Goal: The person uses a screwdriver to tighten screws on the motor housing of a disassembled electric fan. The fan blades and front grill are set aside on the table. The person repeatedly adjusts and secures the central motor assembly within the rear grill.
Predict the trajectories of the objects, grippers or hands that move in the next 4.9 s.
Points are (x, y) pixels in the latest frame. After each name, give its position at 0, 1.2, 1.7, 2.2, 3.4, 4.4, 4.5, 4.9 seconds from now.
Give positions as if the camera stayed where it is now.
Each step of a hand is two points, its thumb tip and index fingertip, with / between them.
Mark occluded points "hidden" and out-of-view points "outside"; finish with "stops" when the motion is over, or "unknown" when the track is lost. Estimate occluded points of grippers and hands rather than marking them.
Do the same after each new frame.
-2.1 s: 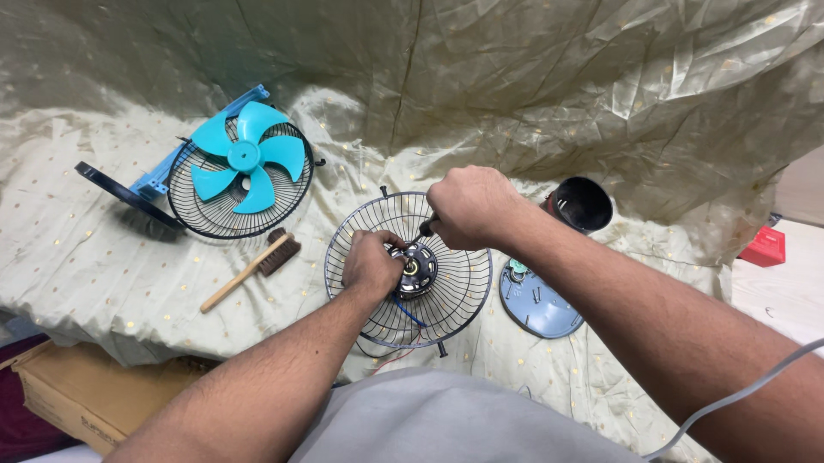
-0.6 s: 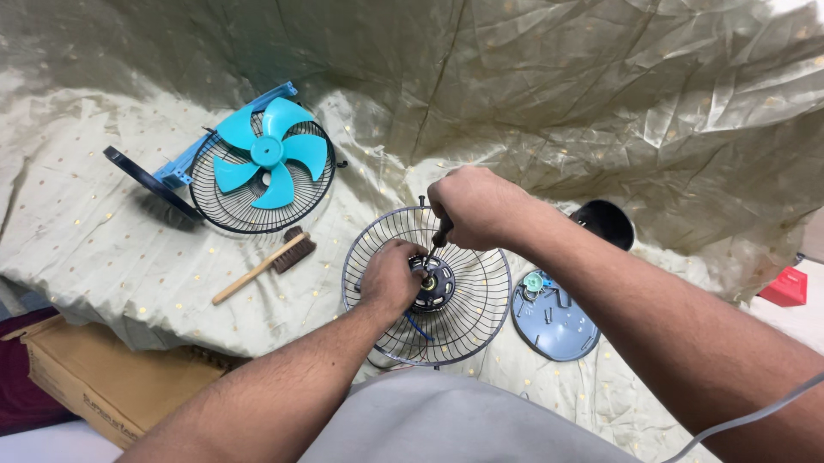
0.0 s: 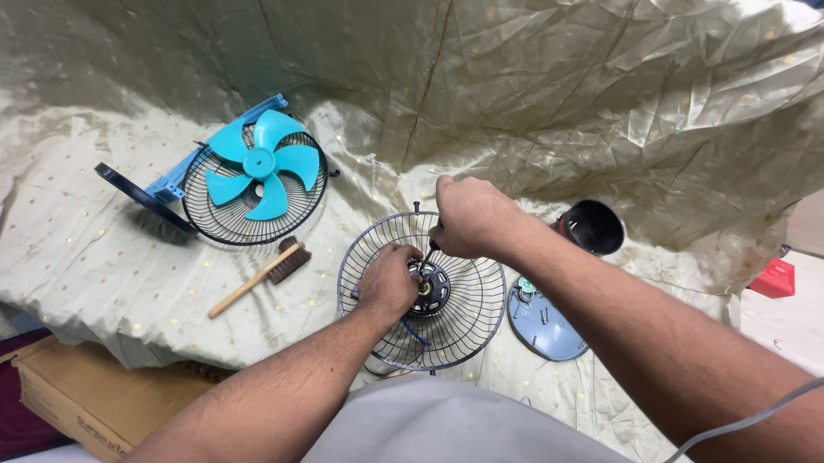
black-handled screwdriver: (435, 242) (489, 294) (479, 295) (476, 298) (469, 289) (472, 293) (475, 293) (480, 293)
left hand: (418, 282)/(418, 258) (409, 302)/(415, 255) (419, 307)/(411, 254) (420, 309)/(410, 257) stops
right hand: (439, 235)/(457, 201) (505, 303)/(502, 280) (493, 306)/(490, 288) (491, 308)/(488, 291) (466, 296)/(490, 288) (483, 296)/(509, 291) (479, 278)/(510, 289) (488, 304)/(498, 260)

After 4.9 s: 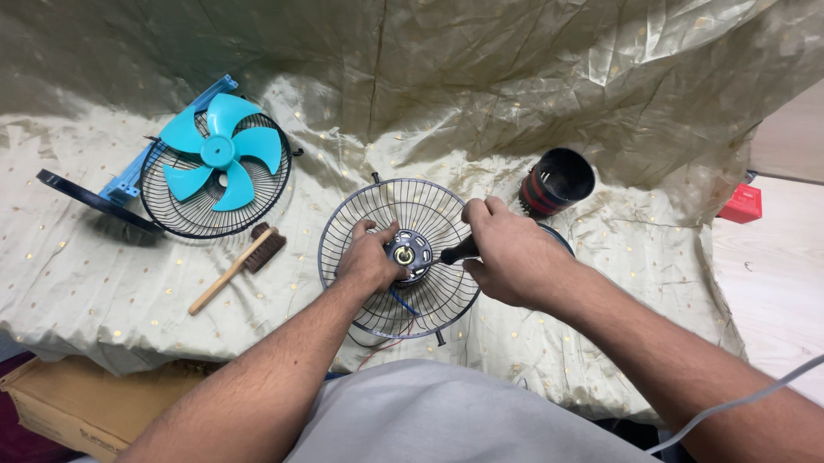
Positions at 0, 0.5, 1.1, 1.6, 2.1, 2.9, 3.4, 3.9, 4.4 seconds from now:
right hand: (461, 265)/(467, 218) (451, 256)/(485, 256) (455, 270)/(470, 247) (449, 251)/(486, 255) (460, 272)/(475, 249) (461, 249)/(492, 261) (450, 269)/(459, 230) (458, 256)/(486, 259) (464, 255)/(465, 221)

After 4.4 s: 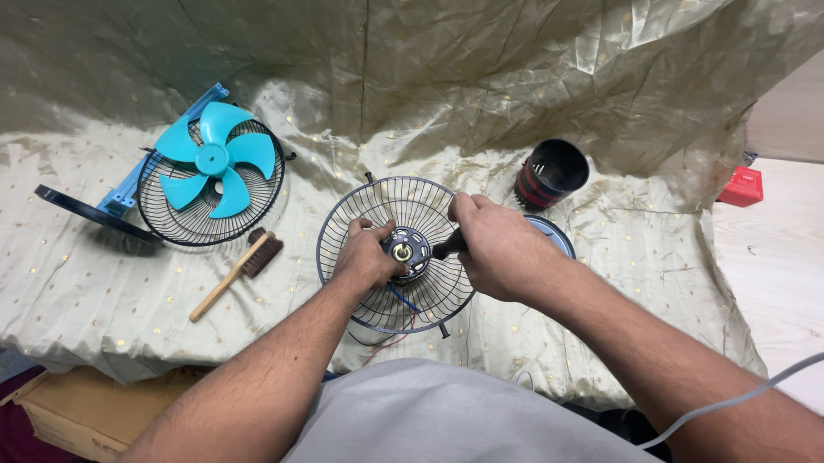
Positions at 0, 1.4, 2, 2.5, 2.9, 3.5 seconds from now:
black-handled screwdriver: (444, 250) (445, 266) (445, 219) (425, 219) (419, 216) (404, 212)
right hand: (457, 248)/(458, 214) (453, 277)/(475, 270) (459, 230)/(462, 210) (440, 227)/(434, 211) (432, 222)/(425, 206) (420, 214)/(411, 205)

